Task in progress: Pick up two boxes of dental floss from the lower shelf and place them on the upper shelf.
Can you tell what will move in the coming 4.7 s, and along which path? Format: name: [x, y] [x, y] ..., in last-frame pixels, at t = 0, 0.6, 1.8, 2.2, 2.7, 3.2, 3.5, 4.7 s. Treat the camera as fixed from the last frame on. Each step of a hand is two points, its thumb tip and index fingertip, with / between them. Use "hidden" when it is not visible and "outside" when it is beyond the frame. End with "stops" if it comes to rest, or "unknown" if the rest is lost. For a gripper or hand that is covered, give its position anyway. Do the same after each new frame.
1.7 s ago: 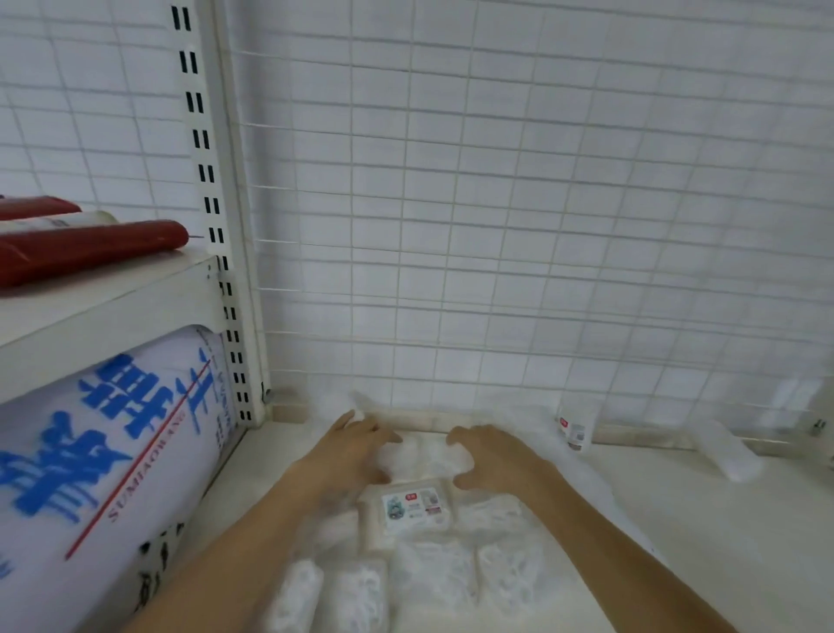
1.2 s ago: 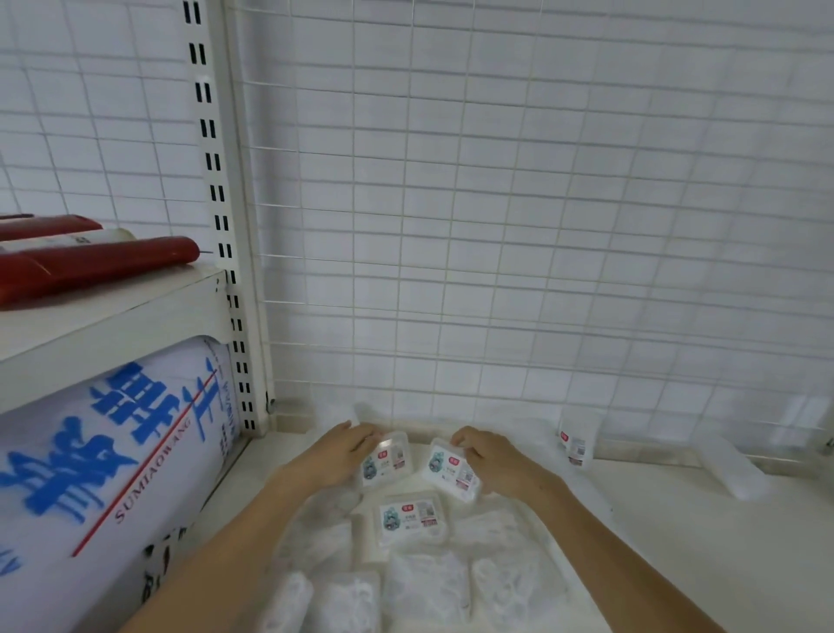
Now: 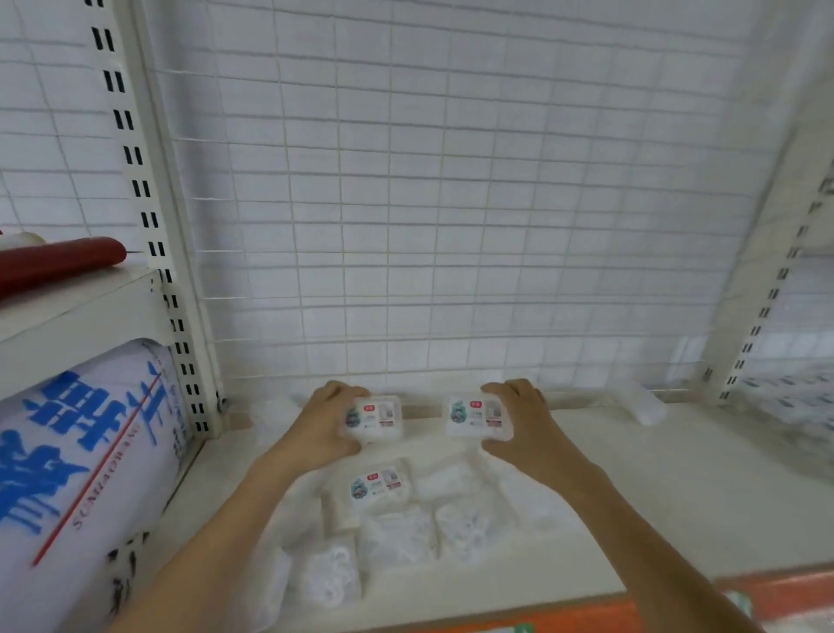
clear dental floss box: [373, 418] [772, 565] outside outside outside outside outside outside
clear dental floss box: [477, 416] outside outside outside outside outside outside outside
left hand: [359, 445]/[371, 393] [800, 617]/[757, 526] outside outside outside outside outside outside
right hand: [481, 435]/[480, 381] outside outside outside outside outside outside outside

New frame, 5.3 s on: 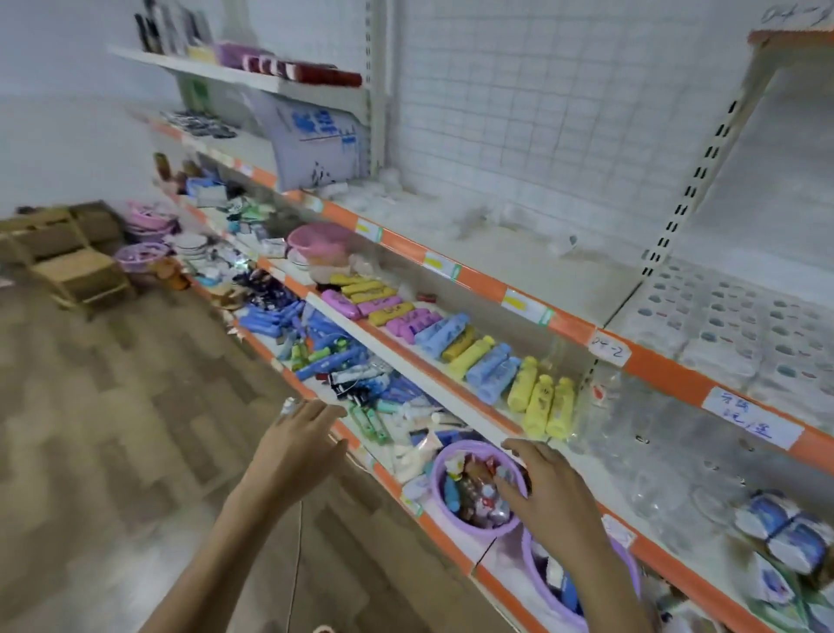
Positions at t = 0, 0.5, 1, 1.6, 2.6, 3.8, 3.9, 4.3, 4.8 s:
clear dental floss box: hidden hidden hidden hidden [369, 190] [366, 178] [368, 175] [386, 182] [437, 273]
clear dental floss box: hidden hidden hidden [375, 174] [386, 198] [400, 182] [405, 179] [435, 221] [450, 382]
left hand: [343, 449]/[342, 425] [251, 336]/[253, 323] [295, 251]/[300, 239] [347, 170]/[352, 167] [365, 190]/[375, 185] [356, 186]/[366, 168] [359, 183]/[370, 164] [375, 188]/[395, 174] [416, 275]/[455, 269]
right hand: [498, 465]/[499, 432] [342, 335]/[352, 314] [370, 252]/[378, 239] [370, 172]/[371, 163] [382, 201]/[385, 188] [392, 187]/[406, 167] [397, 184]/[413, 163] [416, 228]/[442, 203] [413, 374]/[463, 368]

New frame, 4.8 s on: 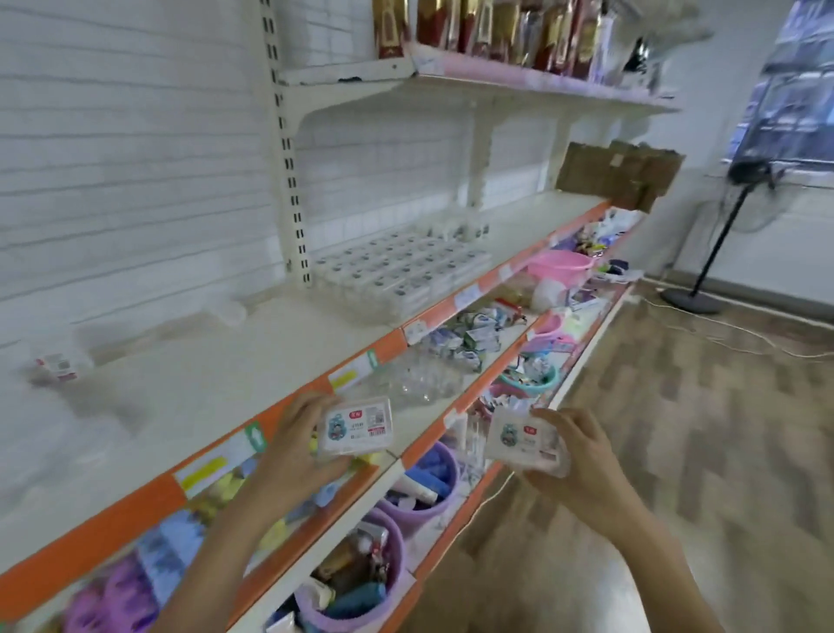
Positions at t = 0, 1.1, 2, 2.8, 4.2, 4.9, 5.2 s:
clear dental floss box: [356, 427] [525, 270] [357, 227] [344, 240] [341, 240] [368, 238] [368, 238]
clear dental floss box: [525, 440] [591, 292] [392, 219] [361, 236] [363, 235] [400, 227] [400, 227]
left hand: [351, 459]/[348, 402] [528, 282]/[523, 254] [349, 250]/[323, 231] [335, 252]/[321, 247] [329, 254]/[321, 248] [386, 304]/[360, 313] [410, 379]/[385, 375]
right hand: [519, 481]/[529, 415] [589, 317]/[594, 285] [395, 232]/[380, 210] [363, 242]/[359, 238] [361, 240]/[359, 234] [452, 262]/[436, 261] [470, 298]/[440, 297]

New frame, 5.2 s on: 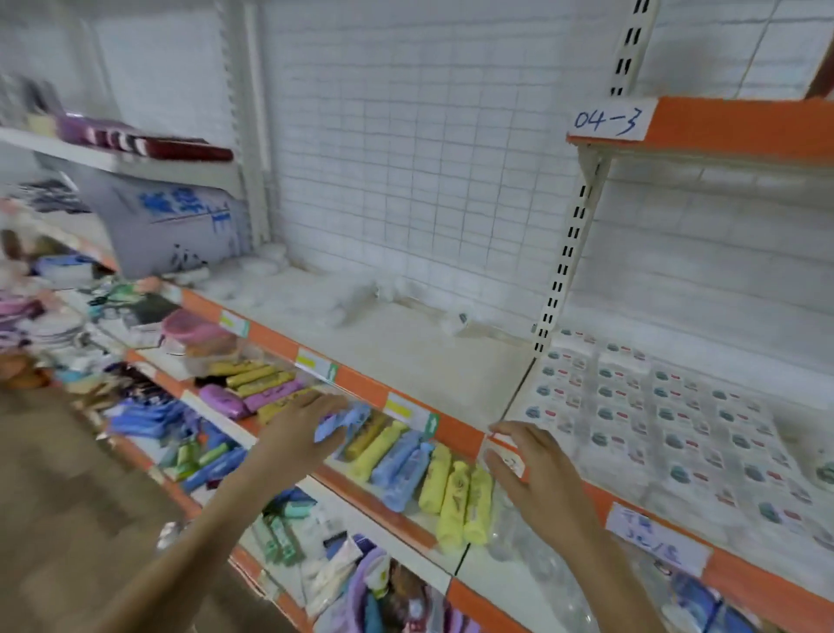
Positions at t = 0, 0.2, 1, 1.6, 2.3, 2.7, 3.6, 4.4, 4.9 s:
clear dental floss box: hidden hidden hidden hidden hidden [286, 252] [270, 265] [262, 249] [295, 391]
clear dental floss box: hidden hidden hidden hidden [301, 270] [293, 253] [288, 257] [286, 271] [217, 486]
left hand: [346, 423]/[348, 402] [272, 419]/[278, 389] [157, 302]/[168, 283] [273, 259]/[279, 243] [319, 289]/[332, 275] [300, 259]/[293, 266] [276, 287]/[298, 272] [279, 280]/[287, 247] [297, 413]/[347, 386]
right hand: [487, 452]/[485, 424] [426, 426]/[428, 399] [264, 309]/[280, 287] [332, 277]/[344, 264] [305, 282]/[329, 274] [312, 263]/[323, 268] [325, 265]/[323, 270] [315, 316]/[340, 283] [255, 570]/[315, 542]

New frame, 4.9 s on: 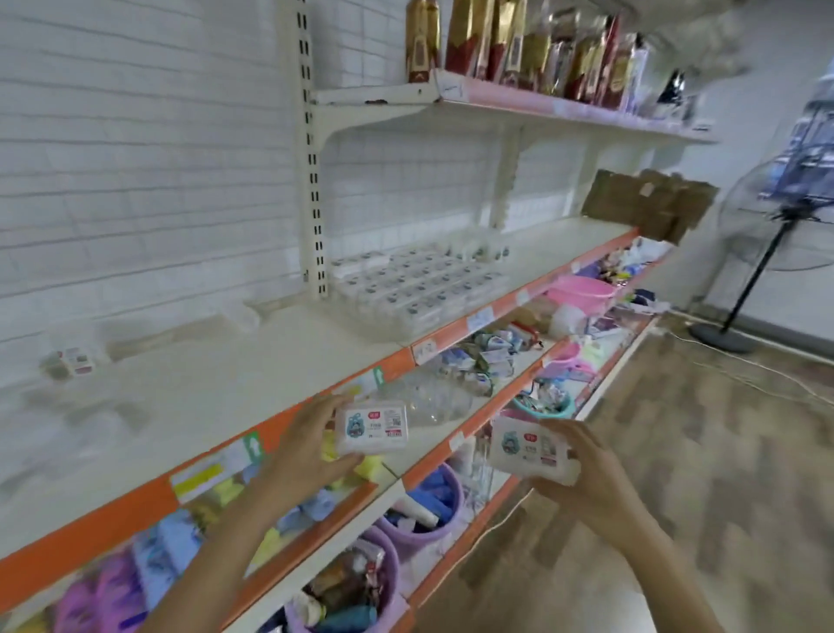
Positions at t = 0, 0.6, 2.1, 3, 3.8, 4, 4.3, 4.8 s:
clear dental floss box: [371, 427] [489, 369] [402, 251] [399, 251] [417, 247] [417, 247] [417, 247] hidden
clear dental floss box: [530, 449] [597, 402] [425, 244] [420, 245] [437, 241] [437, 241] [437, 241] hidden
left hand: [362, 456]/[351, 400] [486, 386]/[479, 345] [405, 256]/[383, 243] [401, 256]/[383, 248] [485, 287]/[468, 287] [518, 331]/[500, 334] [559, 438]/[514, 453] outside
right hand: [527, 488]/[529, 424] [596, 427]/[603, 383] [434, 250]/[424, 234] [426, 248]/[420, 240] [526, 277]/[513, 268] [548, 315]/[532, 309] [552, 380]/[527, 370] [480, 490]/[442, 481]

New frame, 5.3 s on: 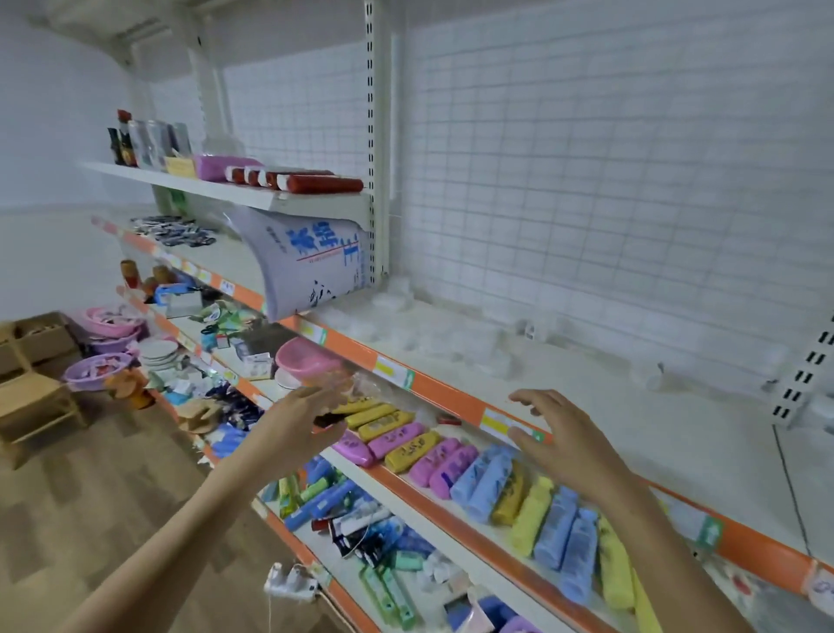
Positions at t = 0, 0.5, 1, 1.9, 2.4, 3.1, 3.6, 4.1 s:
clear dental floss box: hidden hidden [443, 326] [419, 302] [409, 308] [415, 309] [461, 313] [604, 537]
clear dental floss box: hidden hidden [480, 336] [456, 313] [449, 315] [450, 314] [544, 370] outside
left hand: [347, 418]/[352, 393] [409, 309]/[412, 299] [434, 332]/[448, 323] [414, 302]/[421, 297] [408, 295]/[410, 301] [405, 315]/[419, 294] [448, 329]/[466, 297] [567, 549]/[616, 503]
right hand: [509, 428]/[506, 395] [501, 324]/[499, 312] [483, 323]/[480, 320] [450, 312]/[459, 311] [456, 296]/[458, 311] [441, 323]/[459, 302] [522, 385]/[559, 351] outside

